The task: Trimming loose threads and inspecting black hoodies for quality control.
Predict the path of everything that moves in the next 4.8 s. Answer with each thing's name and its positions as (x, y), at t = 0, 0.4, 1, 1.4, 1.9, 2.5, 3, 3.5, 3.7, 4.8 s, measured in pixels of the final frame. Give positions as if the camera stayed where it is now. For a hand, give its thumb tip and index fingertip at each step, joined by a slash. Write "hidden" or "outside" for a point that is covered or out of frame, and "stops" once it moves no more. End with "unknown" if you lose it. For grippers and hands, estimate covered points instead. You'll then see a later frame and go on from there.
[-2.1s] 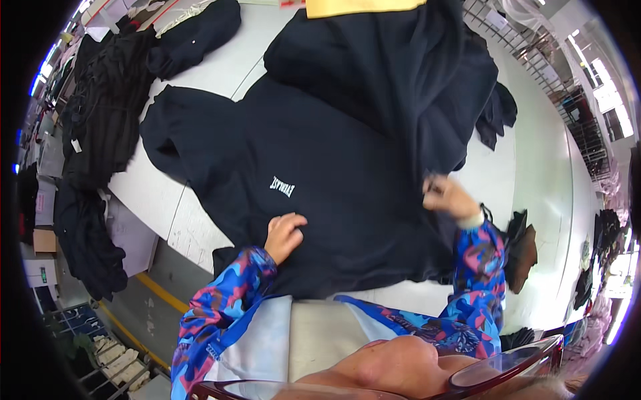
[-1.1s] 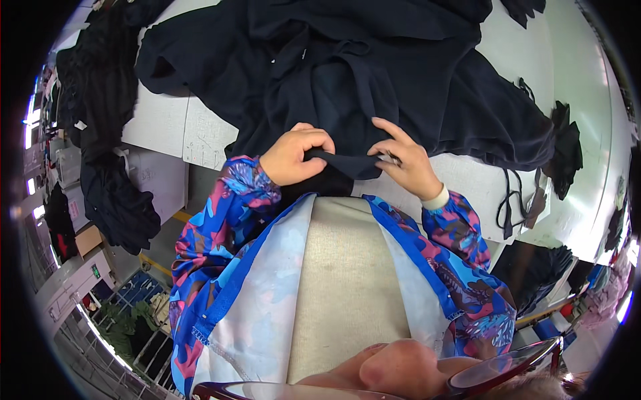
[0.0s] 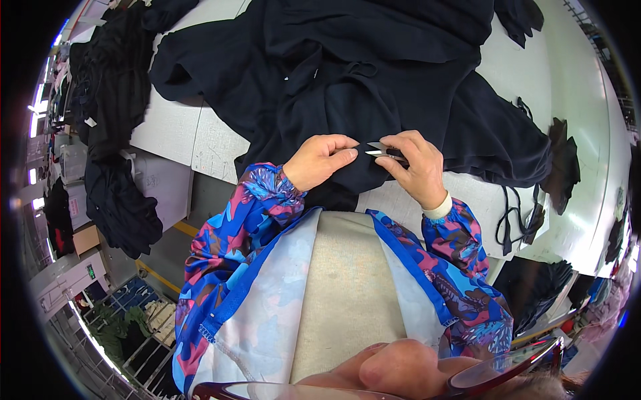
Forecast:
metal thread snips: (386, 151) (375, 153) (398, 146) (405, 151) (415, 147) (411, 127) (486, 204) (395, 145) (396, 144) (389, 144)
left hand: (352, 154)/(357, 151) (352, 156)/(360, 155) (361, 173)/(360, 161) (359, 166)/(359, 159) (357, 162)/(358, 145) (355, 155)/(356, 151) (342, 167)/(344, 158) (326, 183)/(334, 184) (326, 181)/(333, 175) (342, 161)/(352, 167)
right hand: (381, 159)/(389, 142) (376, 160)/(383, 143) (384, 153)/(373, 147) (383, 154)/(381, 147) (394, 148)/(395, 141) (385, 134)/(386, 134) (476, 208)/(483, 201) (376, 146)/(388, 162) (378, 149)/(391, 163) (372, 144)/(378, 157)

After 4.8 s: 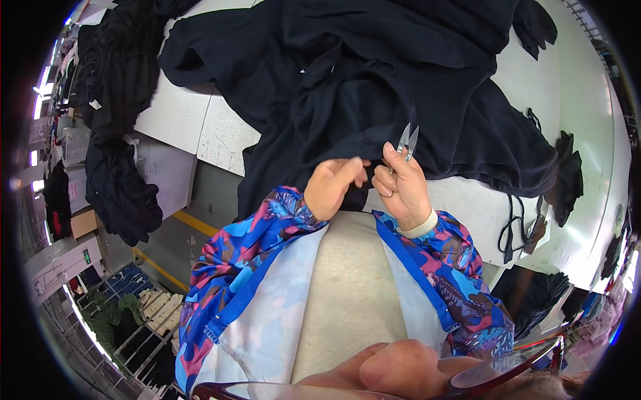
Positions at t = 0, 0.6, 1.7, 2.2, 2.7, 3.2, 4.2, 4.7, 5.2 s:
metal thread snips: (407, 146) (401, 142) (391, 148) (416, 152) (411, 108) (293, 207) (457, 97) (401, 154) (397, 113)
black hoodie: (366, 80) (367, 79) (365, 79) (364, 76) (358, 80) (345, 100) (358, 62) (362, 70) (359, 70)
left hand: (358, 160)/(367, 166) (364, 140)/(372, 143) (368, 152)/(374, 155) (365, 153)/(370, 156) (343, 162)/(350, 153) (249, 237)/(252, 230) (216, 85)/(218, 73) (362, 114)/(366, 100) (357, 119)/(359, 103)
right hand: (389, 144)/(395, 158) (395, 147)/(403, 133) (387, 151)/(390, 140) (392, 170)/(401, 132) (394, 112)/(400, 117) (283, 218)/(280, 210) (435, 94)/(453, 84) (384, 148)/(393, 125) (375, 117)/(373, 106)

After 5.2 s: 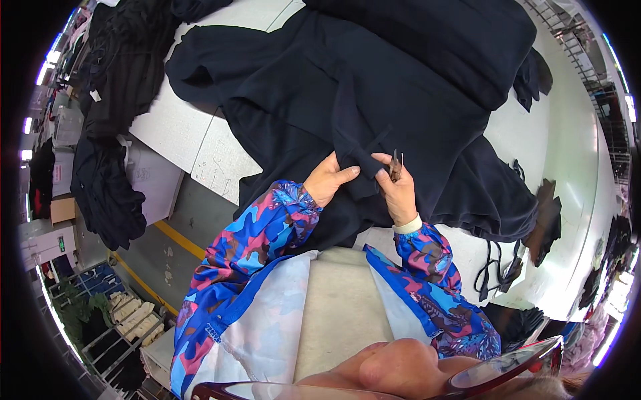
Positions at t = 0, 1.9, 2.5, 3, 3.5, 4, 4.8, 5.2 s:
metal thread snips: (396, 166) (397, 148) (494, 224) (406, 173) (431, 210) (438, 191) (573, 266) (335, 191)
black hoodie: (366, 120) (361, 123) (368, 126) (371, 128) (384, 134) (384, 135) (367, 140) (367, 141)
left hand: (358, 167)/(361, 152) (104, 91)/(109, 89) (342, 117)/(343, 115) (379, 168)/(381, 157) (393, 200)/(396, 197) (388, 188)/(406, 180) (330, 218)/(327, 207) (352, 236)/(356, 231)
right hand: (375, 168)/(374, 157) (388, 157)/(400, 148) (478, 227)/(478, 221) (384, 175)/(390, 161) (415, 206)/(415, 200) (430, 197)/(423, 195) (570, 257)/(574, 257) (336, 199)/(336, 189)

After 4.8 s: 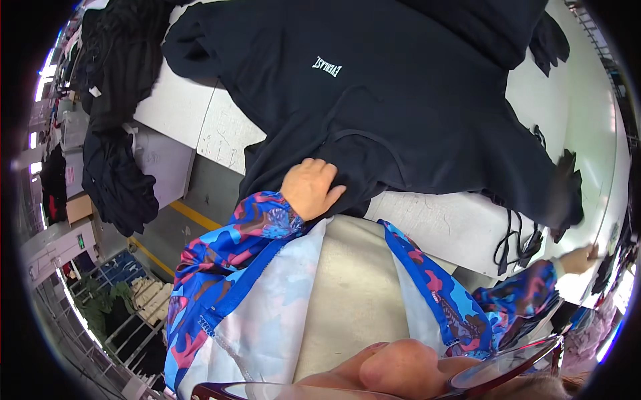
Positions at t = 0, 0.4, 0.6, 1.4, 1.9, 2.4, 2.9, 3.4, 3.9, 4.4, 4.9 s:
metal thread snips: (594, 251) (342, 156) (342, 155) (389, 95) (394, 99) (366, 105) (356, 110) (353, 110) (371, 172) (375, 182) (304, 225)
black hoodie: (376, 100) (370, 101) (368, 99) (373, 85) (369, 88) (374, 88) (370, 90) (369, 91) (367, 95) (357, 105) (358, 117)
left hand: (338, 185)/(335, 173) (362, 204)/(367, 199) (323, 163)/(320, 149) (342, 85)/(346, 90) (340, 89)/(347, 94) (344, 89)/(349, 94) (343, 89)/(346, 96) (344, 90)/(346, 96) (323, 178)/(329, 160) (256, 261)/(274, 246) (211, 272)/(218, 259)
right hand: (592, 241)/(595, 241) (343, 164)/(344, 154) (355, 161)/(366, 154) (380, 111)/(377, 104) (375, 107)/(389, 94) (346, 109)/(348, 105) (348, 119)/(357, 103) (345, 117)/(352, 105) (361, 185)/(363, 161) (364, 189)/(364, 176) (308, 243)/(294, 231)

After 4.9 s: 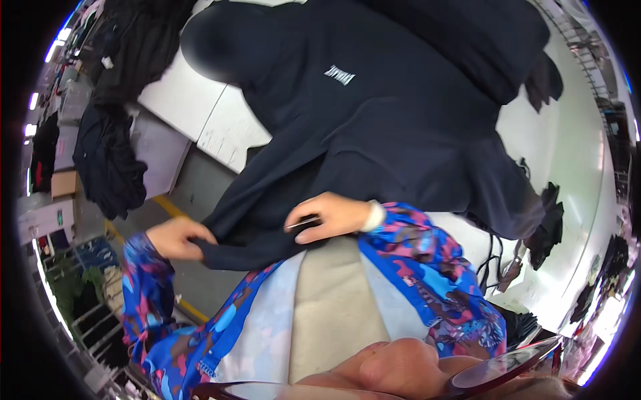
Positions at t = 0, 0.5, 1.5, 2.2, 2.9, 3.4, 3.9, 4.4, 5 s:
metal thread snips: (306, 222) (531, 78) (518, 111) (460, 188) (373, 157) (384, 136) (361, 148) (344, 145) (421, 141)
black hoodie: (376, 125) (401, 100) (330, 191) stops
black hoodie: (471, 40) (449, 8) (446, 14) (395, 100) (391, 89) (389, 89) (383, 87) (387, 88) (383, 95)
left hand: (204, 260)/(211, 249) (287, 157)/(284, 148) (338, 152)/(343, 133) (339, 115)/(333, 121) (349, 166)/(351, 150) (353, 159)/(356, 149) (328, 137)/(330, 137) (327, 132)/(327, 134) (218, 143)/(206, 135)
right hand: (307, 240)/(295, 228) (513, 77)/(514, 72) (503, 118)/(504, 111) (447, 187)/(446, 180) (364, 163)/(363, 148) (366, 143)/(365, 144) (356, 151)/(363, 144) (343, 151)/(351, 136) (407, 142)/(411, 132)

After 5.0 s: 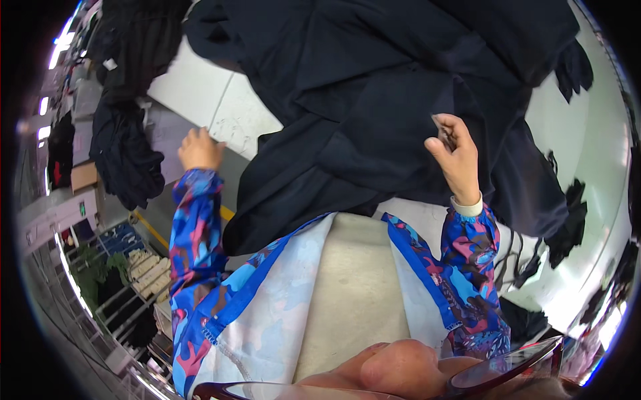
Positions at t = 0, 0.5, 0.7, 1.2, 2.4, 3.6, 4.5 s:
metal thread snips: (444, 134) (437, 163) (449, 157) (463, 136) (476, 133) (455, 142) (455, 155)
black hoodie: (401, 80) (408, 93) (401, 80) (402, 66) (411, 61) (418, 69) (410, 74)
left hand: (226, 135)/(213, 128) (331, 104)/(342, 93) (284, 62)/(286, 62) (328, 57)/(329, 46) (290, 11)/(276, 0) (433, 126)/(430, 127) (325, 59)/(308, 33)
right hand: (427, 135)/(433, 123) (426, 163)/(428, 160) (431, 160)/(430, 155) (450, 134)/(449, 127) (467, 129)/(465, 136) (452, 148)/(460, 134) (438, 160)/(444, 146)

